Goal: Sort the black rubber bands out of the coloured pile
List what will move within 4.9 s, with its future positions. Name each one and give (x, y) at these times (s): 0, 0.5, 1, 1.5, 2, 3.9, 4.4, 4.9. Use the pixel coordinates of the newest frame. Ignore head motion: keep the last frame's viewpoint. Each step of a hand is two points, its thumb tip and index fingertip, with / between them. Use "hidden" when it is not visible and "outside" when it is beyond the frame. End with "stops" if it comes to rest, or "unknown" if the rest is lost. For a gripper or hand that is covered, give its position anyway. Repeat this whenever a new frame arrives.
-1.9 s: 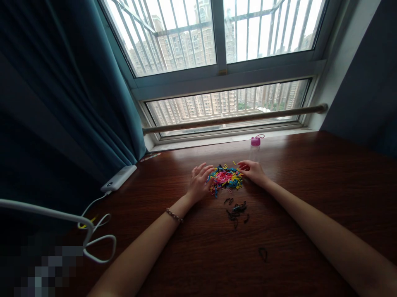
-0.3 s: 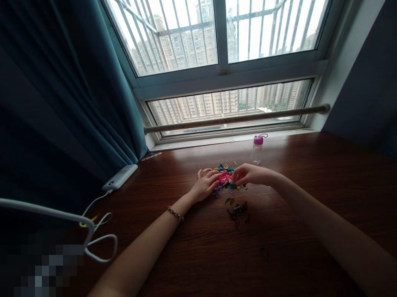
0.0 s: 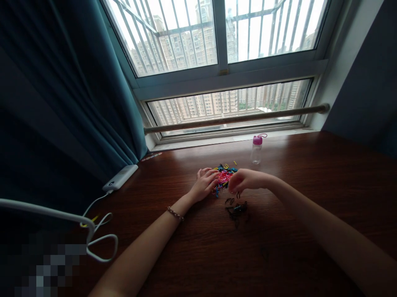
left hand: (218, 181)/(222, 174) (211, 175)/(213, 175) (236, 205)/(239, 205) (206, 172)/(208, 170) (210, 174)/(213, 173) unknown
right hand: (234, 194)/(230, 194) (237, 173)/(236, 172) (236, 191)/(236, 188) (234, 184)/(234, 183) (249, 161)/(260, 149) (251, 161)/(262, 152) (251, 162)/(262, 151) (255, 158)/(266, 150)

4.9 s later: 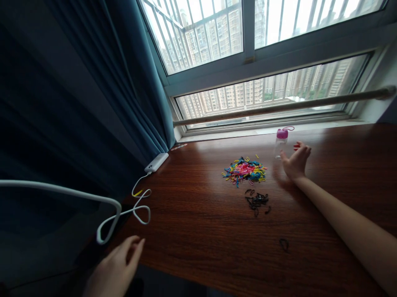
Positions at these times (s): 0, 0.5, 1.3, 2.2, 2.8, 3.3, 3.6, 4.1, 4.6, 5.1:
left hand: (144, 244)/(141, 243) (227, 163)/(229, 162) (227, 165)/(233, 166) (231, 163)/(232, 163) (250, 183)/(252, 185) (245, 173)/(246, 174) (245, 175)/(246, 175) (246, 176)/(246, 176) (237, 166)/(238, 166) (236, 165)/(237, 165)
right hand: (280, 151)/(294, 143) (259, 165)/(256, 164) (264, 166)/(256, 166) (264, 160)/(264, 161) (264, 159)/(265, 161) (257, 165)/(257, 166) (250, 183)/(252, 185) (252, 187)/(254, 189) (248, 179)/(246, 179) (249, 177)/(244, 176)

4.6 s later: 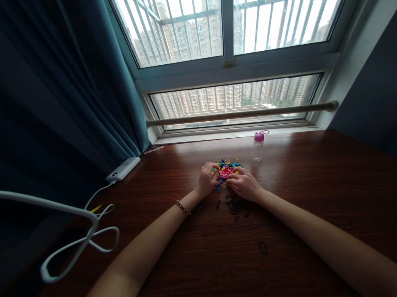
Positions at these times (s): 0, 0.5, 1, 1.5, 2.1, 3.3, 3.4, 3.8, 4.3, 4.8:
left hand: (218, 171)/(219, 170) (217, 170)/(218, 170) (217, 170)/(218, 168) (232, 188)/(234, 184) (221, 177)/(220, 176) (219, 178)/(218, 179) (218, 176)/(218, 177) (215, 172)/(216, 170) (225, 185)/(226, 184) (222, 189)/(220, 187)
right hand: (229, 184)/(227, 184) (230, 182)/(225, 181) (229, 182)/(223, 182) (238, 167)/(236, 165) (231, 182)/(229, 181) (234, 171)/(228, 169) (236, 168)/(230, 167) (231, 179)/(229, 181) (230, 183)/(227, 182) (230, 184)/(229, 183)

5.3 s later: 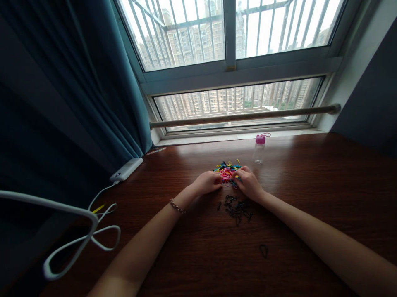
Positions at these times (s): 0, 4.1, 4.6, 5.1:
pile of black rubber bands: (237, 209) (237, 209) (237, 206) (235, 219)
left hand: (221, 186)/(219, 187) (222, 200)/(224, 190) (233, 207)/(237, 196) (215, 168)/(218, 167)
right hand: (234, 178)/(232, 180) (267, 268)/(254, 238) (239, 215)/(234, 198) (233, 170)/(227, 170)

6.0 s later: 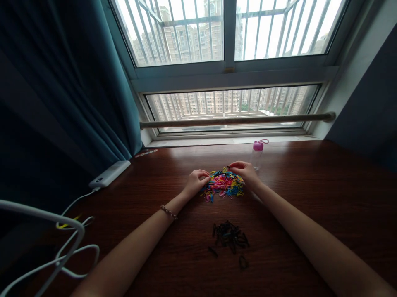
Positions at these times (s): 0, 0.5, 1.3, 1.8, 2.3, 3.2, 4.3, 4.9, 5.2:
left hand: (211, 177)/(210, 178) (206, 172)/(207, 173) (210, 176)/(210, 175) (226, 200)/(230, 202) (208, 184)/(208, 184) (214, 189)/(213, 188) (221, 196)/(220, 195) (215, 182)/(221, 178) (210, 178)/(215, 175)
right hand: (230, 169)/(230, 167) (230, 167)/(230, 164) (230, 167)/(230, 167) (232, 166)/(231, 168) (227, 195)/(225, 195) (231, 166)/(232, 168) (229, 175)/(223, 171) (228, 175)/(225, 175) (229, 170)/(226, 170)

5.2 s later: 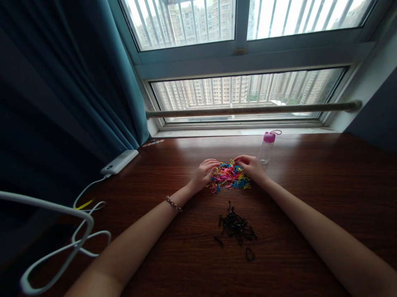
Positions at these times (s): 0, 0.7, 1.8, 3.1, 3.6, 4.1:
left hand: (216, 169)/(222, 166) (211, 163)/(211, 161) (211, 169)/(210, 168) (229, 186)/(230, 187) (222, 175)/(224, 174) (222, 175)/(223, 162)
right hand: (236, 162)/(233, 161) (236, 189)/(230, 192) (235, 166)/(233, 166) (237, 160)/(237, 160) (238, 177)/(234, 174) (234, 166)/(227, 162)

